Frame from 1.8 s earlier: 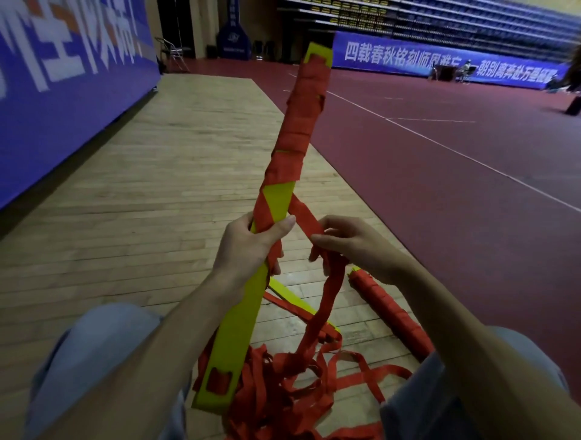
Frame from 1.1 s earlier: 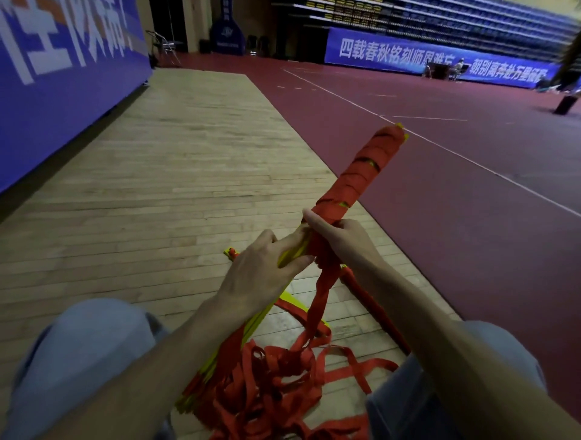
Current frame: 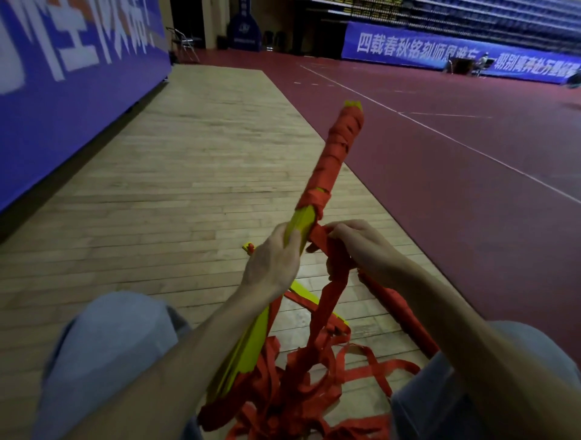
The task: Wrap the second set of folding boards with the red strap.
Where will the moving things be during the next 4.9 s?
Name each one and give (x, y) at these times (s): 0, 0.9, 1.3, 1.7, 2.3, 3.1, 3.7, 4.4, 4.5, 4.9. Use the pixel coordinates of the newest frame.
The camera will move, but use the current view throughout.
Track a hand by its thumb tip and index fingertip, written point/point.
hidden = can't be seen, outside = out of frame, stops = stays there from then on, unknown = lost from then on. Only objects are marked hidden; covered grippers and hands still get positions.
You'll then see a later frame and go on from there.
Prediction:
bundle of yellow folding boards: (298, 229) (332, 234) (292, 250) (274, 261) (294, 248) (282, 269) (299, 248) (275, 262) (284, 266) (312, 252)
red strap: (325, 308) (355, 282) (335, 314) (322, 332) (333, 311) (327, 336) (340, 326) (325, 335) (297, 385) (341, 368)
left hand: (295, 223)/(298, 228) (304, 210)/(306, 210) (308, 205)/(303, 202) (297, 214)/(286, 211) (312, 197)/(305, 200) (296, 210)/(282, 217) (328, 215)/(317, 197) (283, 205)/(259, 206) (293, 222)/(268, 220) (316, 202)/(307, 191)
right hand: (332, 233)/(311, 242) (325, 207)/(331, 240) (284, 265)/(297, 283) (290, 278)/(302, 288) (285, 267)/(298, 271) (274, 312)/(294, 290) (288, 269)/(302, 278) (268, 296)/(292, 288) (271, 307)/(300, 291) (300, 258)/(311, 269)

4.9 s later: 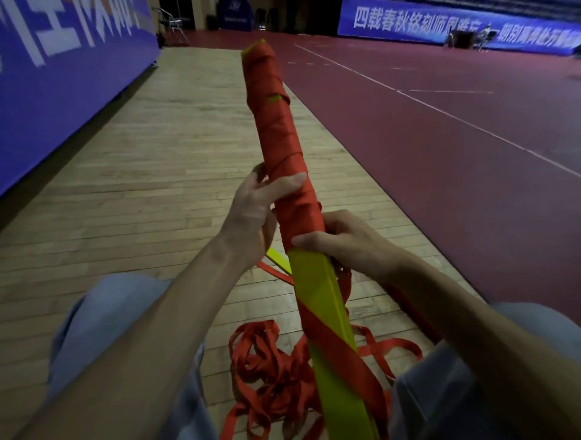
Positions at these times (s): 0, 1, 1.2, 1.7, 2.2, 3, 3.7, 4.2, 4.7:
bundle of yellow folding boards: (302, 231) (300, 240) (296, 232) (275, 228) (288, 222) (271, 226) (293, 233) (301, 235) (285, 222)
red strap: (334, 349) (295, 378) (281, 381) (289, 373) (334, 343) (336, 324) (339, 319) (310, 368) (326, 340)
left hand: (305, 179)/(297, 168) (298, 204)/(296, 185) (303, 189)/(311, 176) (287, 190)/(266, 176) (301, 171)/(304, 168) (278, 175)/(264, 179) (313, 186)/(289, 177) (298, 196)/(294, 182) (299, 191)/(302, 161)
right hand: (290, 238)/(302, 250) (290, 262)/(303, 267) (288, 256)/(287, 261) (269, 277)/(298, 274) (280, 255)/(281, 257) (266, 274)/(302, 274) (278, 256)/(294, 267) (291, 267)/(309, 267) (293, 266)/(294, 269)

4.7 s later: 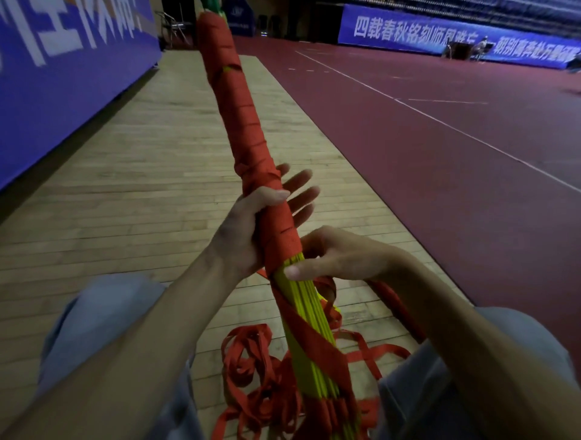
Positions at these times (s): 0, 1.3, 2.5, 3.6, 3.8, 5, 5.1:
bundle of yellow folding boards: (276, 227) (270, 237) (270, 222) (274, 208) (277, 212) (273, 194) (270, 193)
red strap: (313, 343) (323, 324) (275, 384) (304, 392) (311, 378) (275, 393) (278, 392)
left hand: (290, 197)/(294, 168) (284, 185)/(282, 192) (281, 196)/(295, 175) (303, 197)/(292, 170) (309, 210)/(294, 188) (305, 204)/(286, 178) (301, 206)/(281, 175)
right hand: (282, 270)/(285, 273) (259, 263)/(279, 276) (264, 247)/(288, 275) (273, 276)/(290, 278) (267, 286)/(287, 290) (274, 279)/(282, 271) (272, 274)/(276, 267)

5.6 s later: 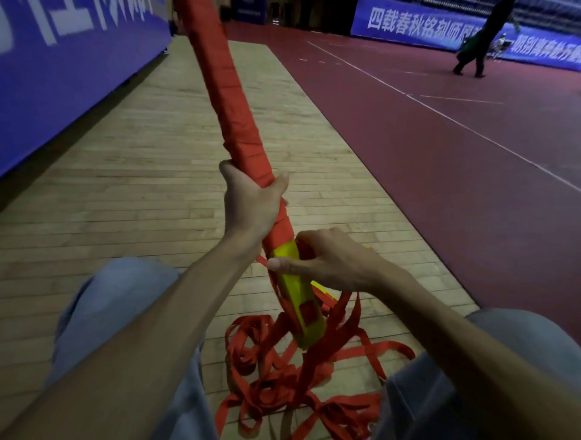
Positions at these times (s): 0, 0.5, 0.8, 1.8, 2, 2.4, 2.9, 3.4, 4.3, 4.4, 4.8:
bundle of yellow folding boards: (256, 172) (300, 195) (284, 204) (288, 186) (288, 181) (306, 178) (257, 168) (299, 173) (263, 166) (272, 169) (272, 160)
red strap: (318, 358) (320, 349) (287, 362) (317, 344) (320, 334) (323, 355) (298, 367) (284, 371) (300, 371) (315, 352) (302, 367)
left hand: (286, 169)/(252, 162) (304, 165)/(295, 170) (305, 187)/(301, 180) (304, 196)/(282, 165) (307, 169)/(282, 141) (329, 208)/(322, 173) (298, 181)/(244, 141) (310, 177)/(321, 176) (284, 175)/(270, 178) (292, 178)/(269, 174) (316, 190)/(318, 149)
right hand: (268, 258)/(301, 268) (306, 224)/(303, 250) (282, 254)/(291, 277) (268, 286)/(287, 282) (282, 281)/(291, 270) (289, 303)/(286, 292) (256, 285)/(269, 278) (291, 268)/(292, 263) (286, 276)/(301, 267) (300, 278)/(313, 268) (299, 287)/(306, 269)

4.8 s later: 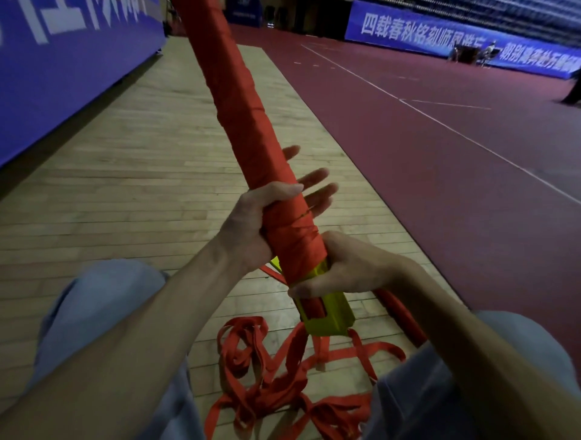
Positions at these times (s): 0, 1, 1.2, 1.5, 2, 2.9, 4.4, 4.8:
bundle of yellow folding boards: (263, 163) (275, 145) (269, 145) (265, 148) (258, 149) (257, 154) (277, 155) (280, 147)
red strap: (292, 367) (300, 363) (300, 361) (319, 352) (304, 345) (294, 344) (283, 335) (286, 335)
left hand: (306, 193)/(308, 153) (307, 183)/(284, 151) (309, 202)/(310, 154) (308, 193)/(294, 167) (297, 169)/(267, 157) (288, 186)/(282, 168) (288, 199)/(267, 127) (300, 185)/(269, 142)
right hand: (290, 289)/(296, 271) (281, 285)/(278, 270) (286, 299)/(275, 279) (293, 288)/(294, 276) (259, 273)/(281, 262) (293, 290)/(288, 285) (279, 279)/(277, 277) (262, 270)/(269, 254)

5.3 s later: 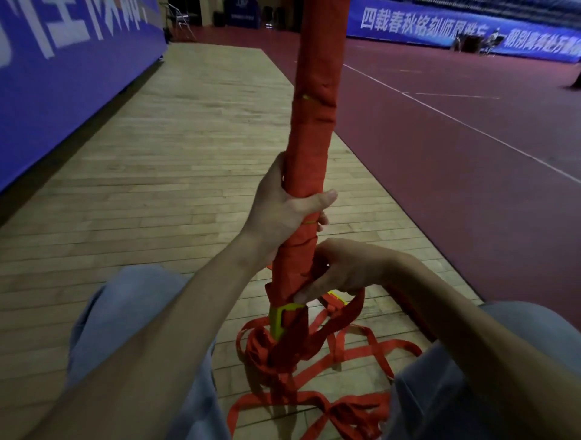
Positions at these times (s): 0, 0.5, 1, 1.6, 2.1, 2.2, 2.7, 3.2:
bundle of yellow folding boards: (307, 154) (288, 144) (340, 156) (328, 206) (305, 261) (290, 264) (296, 262) (309, 270)
red strap: (318, 337) (312, 336) (311, 327) (308, 329) (351, 319) (331, 313) (340, 297) (336, 306)
left hand: (337, 194)/(316, 162) (308, 169)/(281, 140) (294, 200)/(320, 158) (332, 198)/(341, 202) (307, 193)/(320, 199) (302, 191)/(317, 198) (301, 204)/(315, 206) (340, 208)/(344, 246)
right hand: (294, 298)/(297, 287) (281, 276)/(290, 274) (287, 252)/(298, 253) (350, 174)/(338, 226) (333, 209)/(335, 207) (337, 206)/(336, 209) (340, 171)/(341, 197) (320, 191)/(340, 173)

